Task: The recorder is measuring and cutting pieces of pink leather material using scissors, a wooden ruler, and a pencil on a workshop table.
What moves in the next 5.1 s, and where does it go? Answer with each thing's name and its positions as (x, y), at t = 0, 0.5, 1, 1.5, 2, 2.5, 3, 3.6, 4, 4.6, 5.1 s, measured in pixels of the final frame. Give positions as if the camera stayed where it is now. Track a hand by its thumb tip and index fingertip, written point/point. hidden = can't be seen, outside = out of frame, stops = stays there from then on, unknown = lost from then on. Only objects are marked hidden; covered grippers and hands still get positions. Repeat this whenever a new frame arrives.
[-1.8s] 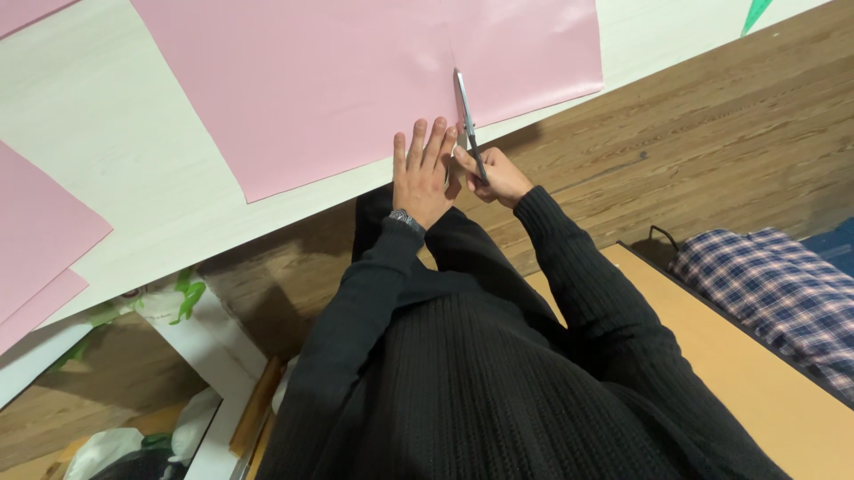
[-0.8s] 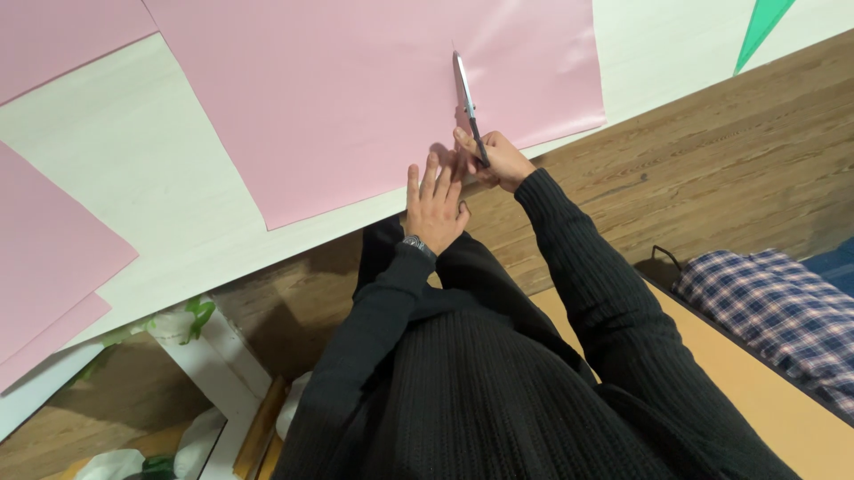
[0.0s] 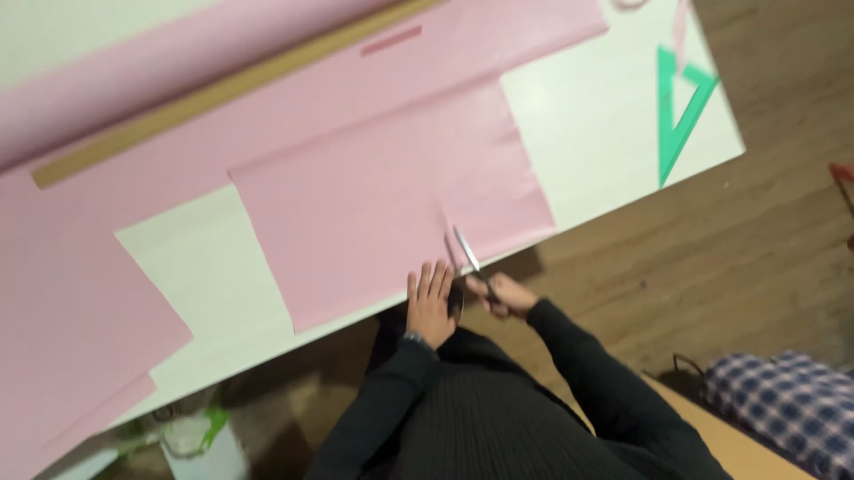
black-handled scissors: (475, 265) (516, 243) (485, 261) (508, 254) (507, 243) (473, 242) (464, 226) (531, 233) (530, 243) (518, 243) (510, 256)
large pink leather sheet: (374, 207) (374, 207) (374, 207) (374, 207) (384, 224) (370, 246) (388, 222) (481, 225) (480, 233) (465, 241) (452, 260)
left hand: (456, 308)/(447, 264) (456, 291)/(449, 244) (452, 288)/(444, 241) (438, 254)/(409, 225) (439, 273)/(389, 233) (426, 269)/(404, 244) (446, 278)/(418, 240) (443, 271)/(412, 231) (437, 267)/(409, 227) (434, 283)/(402, 249) (480, 260)/(446, 222)
right hand: (472, 280)/(489, 303) (507, 276)/(530, 281) (491, 294)/(492, 295) (510, 289)/(505, 289) (505, 272)/(506, 277) (482, 246)/(485, 273) (477, 243)/(473, 257) (531, 246)/(537, 265) (524, 259)/(531, 274) (524, 264)/(523, 274) (511, 272)/(516, 291)

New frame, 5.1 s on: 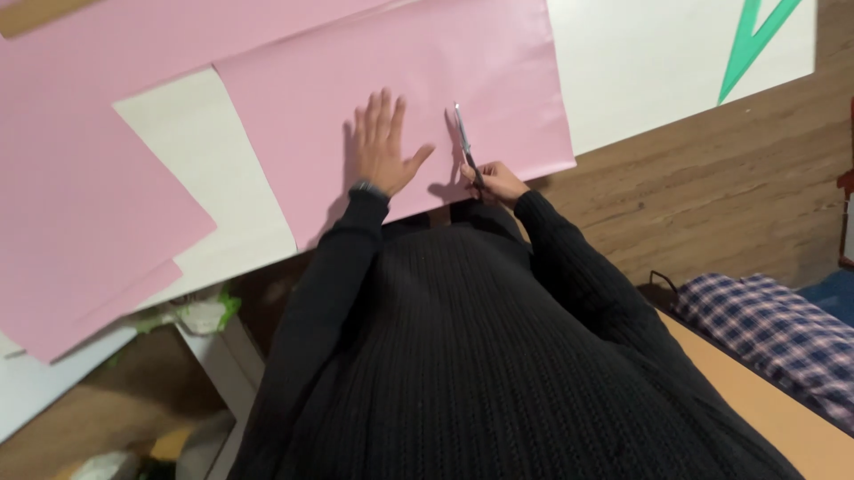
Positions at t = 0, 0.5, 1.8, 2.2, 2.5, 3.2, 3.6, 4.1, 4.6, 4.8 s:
black-handled scissors: (467, 149) (466, 142) (471, 151) (470, 152) (470, 152) (466, 150) (463, 144) (462, 138) (459, 127) (458, 121)
left hand: (429, 147)/(396, 97) (441, 143)/(411, 98) (445, 146)/(415, 101) (445, 148)/(422, 104) (445, 149)/(429, 106) (454, 156)/(451, 117) (453, 158)/(450, 119) (451, 163)/(449, 123) (451, 166)/(448, 129) (451, 169)/(446, 131)
right hand: (464, 167)/(469, 191) (461, 161)/(470, 184) (468, 169)/(476, 193) (464, 171)/(476, 195) (462, 172)/(475, 194) (458, 171)/(474, 194) (455, 164)/(470, 187) (454, 160)/(471, 183) (451, 147)/(468, 173) (450, 140)/(467, 165)

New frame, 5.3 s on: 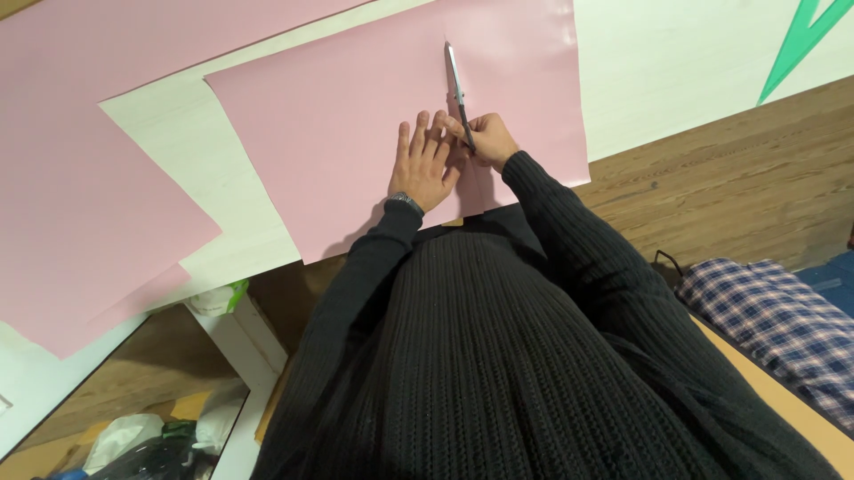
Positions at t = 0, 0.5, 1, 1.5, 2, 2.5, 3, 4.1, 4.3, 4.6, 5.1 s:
black-handled scissors: (460, 97) (459, 83) (458, 67) (454, 60) (471, 69) (639, 117) (670, 64) (766, 152) stops
large pink leather sheet: (358, 136) (358, 136) (358, 136) (358, 136) (352, 136) (356, 152) (333, 144) (355, 167) stops
small pink leather offcut: hidden hidden hidden hidden (539, 88) (539, 88) (539, 88) (635, 131) (668, 141) (810, 85) outside
left hand: (455, 165)/(449, 123) (459, 164)/(448, 132) (458, 164)/(448, 139) (458, 165)/(447, 136) (456, 161)/(445, 129) (434, 166)/(423, 128) (435, 166)/(425, 128) (496, 142)/(508, 118) (513, 154)/(520, 128) (515, 162)/(510, 138) (523, 213)/(501, 202)
right hand: (448, 119)/(464, 147) (447, 105)/(462, 135) (445, 92)/(467, 122) (439, 84)/(465, 115) (464, 100)/(485, 124) (613, 137)/(627, 142) (642, 93)/(655, 101) (700, 180)/(709, 156) (742, 185)/(745, 170) (826, 132)/(824, 132) outside

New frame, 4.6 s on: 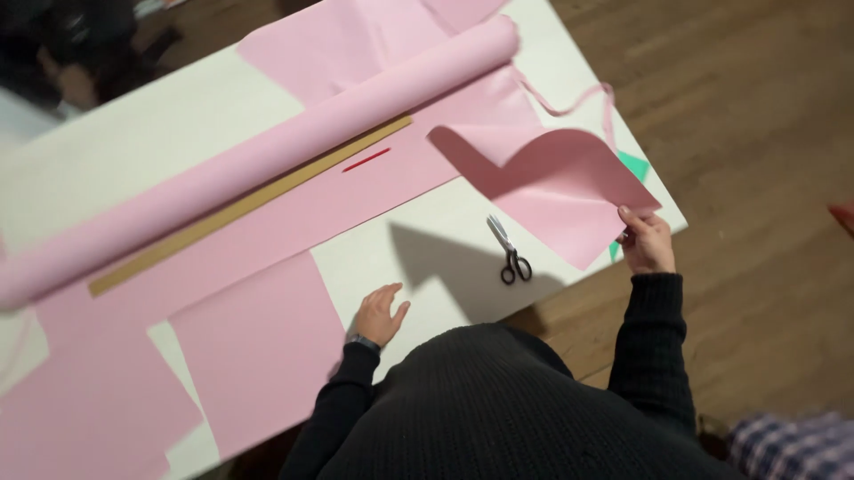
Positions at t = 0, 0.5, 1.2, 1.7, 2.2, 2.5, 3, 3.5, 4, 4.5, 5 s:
large pink leather sheet: (258, 353) (258, 353) (258, 353) (258, 353) (357, 329) (380, 338) (367, 357) (161, 399) (148, 379) (142, 388) (121, 407)
small pink leather offcut: (554, 189) (384, 88) (291, 141) stops
square pink leather sheet: (107, 407) (107, 407) (107, 407) (107, 407) (107, 407) (107, 407) (107, 407) (107, 407) (107, 407) (87, 431) (71, 436)
pink leather sheet with wavy edge: outside outside outside outside outside outside outside outside outside outside (105, 424)
left hand: (407, 304)/(399, 286) (434, 346)/(415, 341) (506, 456)/(497, 466) (431, 395)/(395, 394) (425, 357)/(428, 346) (407, 373)/(392, 359) (340, 401)/(343, 396) (148, 473)/(150, 474) (174, 445)/(154, 462) (171, 455)/(150, 453) (139, 473)/outside
right hand: (622, 211)/(623, 211) (453, 98)/(452, 99) (345, 107)/(344, 103) (492, 214)/(491, 214) (469, 284)/(487, 299) (462, 292)/(460, 286) (447, 295)/(446, 291) (247, 333)/(251, 332) (268, 330)/(286, 310) (266, 343)/(271, 337) (250, 362)/(252, 346)

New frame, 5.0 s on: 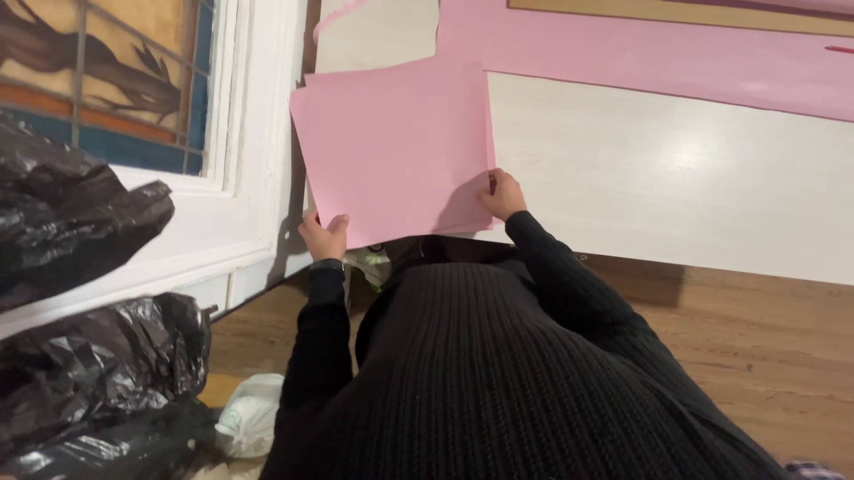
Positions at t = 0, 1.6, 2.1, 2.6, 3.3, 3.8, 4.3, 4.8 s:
large pink leather sheet: (396, 153) hidden outside outside outside stops
square pink leather sheet: (403, 155) hidden outside outside outside stops
pink leather sheet with wavy edge: (392, 160) hidden outside outside outside stops
right hand: (480, 189)/(488, 176) (492, 96)/(523, 83) (484, 58)/(528, 44) (482, 56)/(528, 45) (474, 66)/(518, 54) (481, 66)/(530, 50) (612, 137)/(614, 130) (795, 325)/(796, 322)

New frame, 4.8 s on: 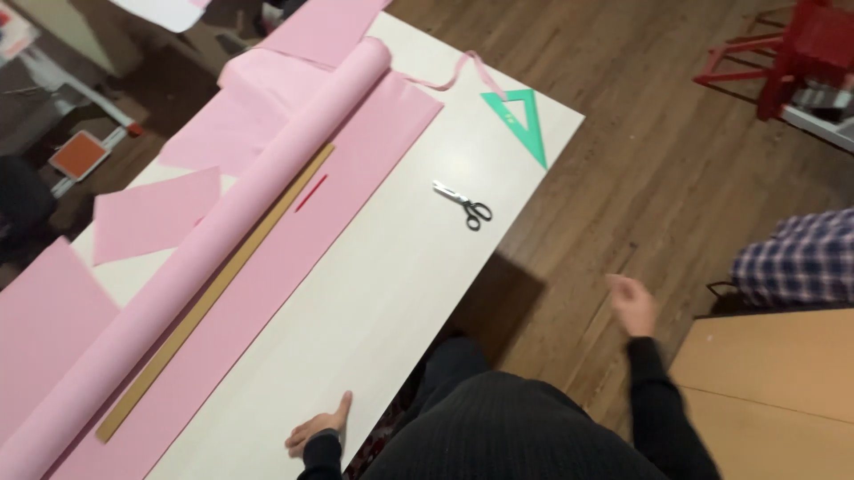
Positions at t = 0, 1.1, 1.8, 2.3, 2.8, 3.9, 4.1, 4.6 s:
black-handled scissors: (463, 204) (495, 153) (482, 128) stops
roll of pink leather: (207, 247) (207, 247) (207, 247) (207, 247) (207, 247) (207, 247) (207, 247) (241, 273)
long wooden ruler: (220, 291) (220, 291) (220, 291) (220, 291) (220, 291) (220, 291) (220, 291) (256, 286)
red pencil: (311, 193) (311, 193) (311, 193) (311, 193) (311, 193) (311, 193) (311, 193) (341, 211)
left hand: (346, 394)/(292, 431) (390, 370)/(354, 398) (433, 312)/(402, 326) (405, 313)/(373, 318) (353, 457)/(328, 474) (306, 350)/(260, 364) (310, 352)/(265, 366) (314, 355)/(272, 370)
right hand: (615, 284)/(614, 276) (494, 183)/(498, 156) (481, 209)/(470, 185) (392, 230)/(378, 205) (319, 243)/(317, 203) (354, 271)/(353, 231) (355, 271)/(353, 232) (364, 276)/(360, 236)

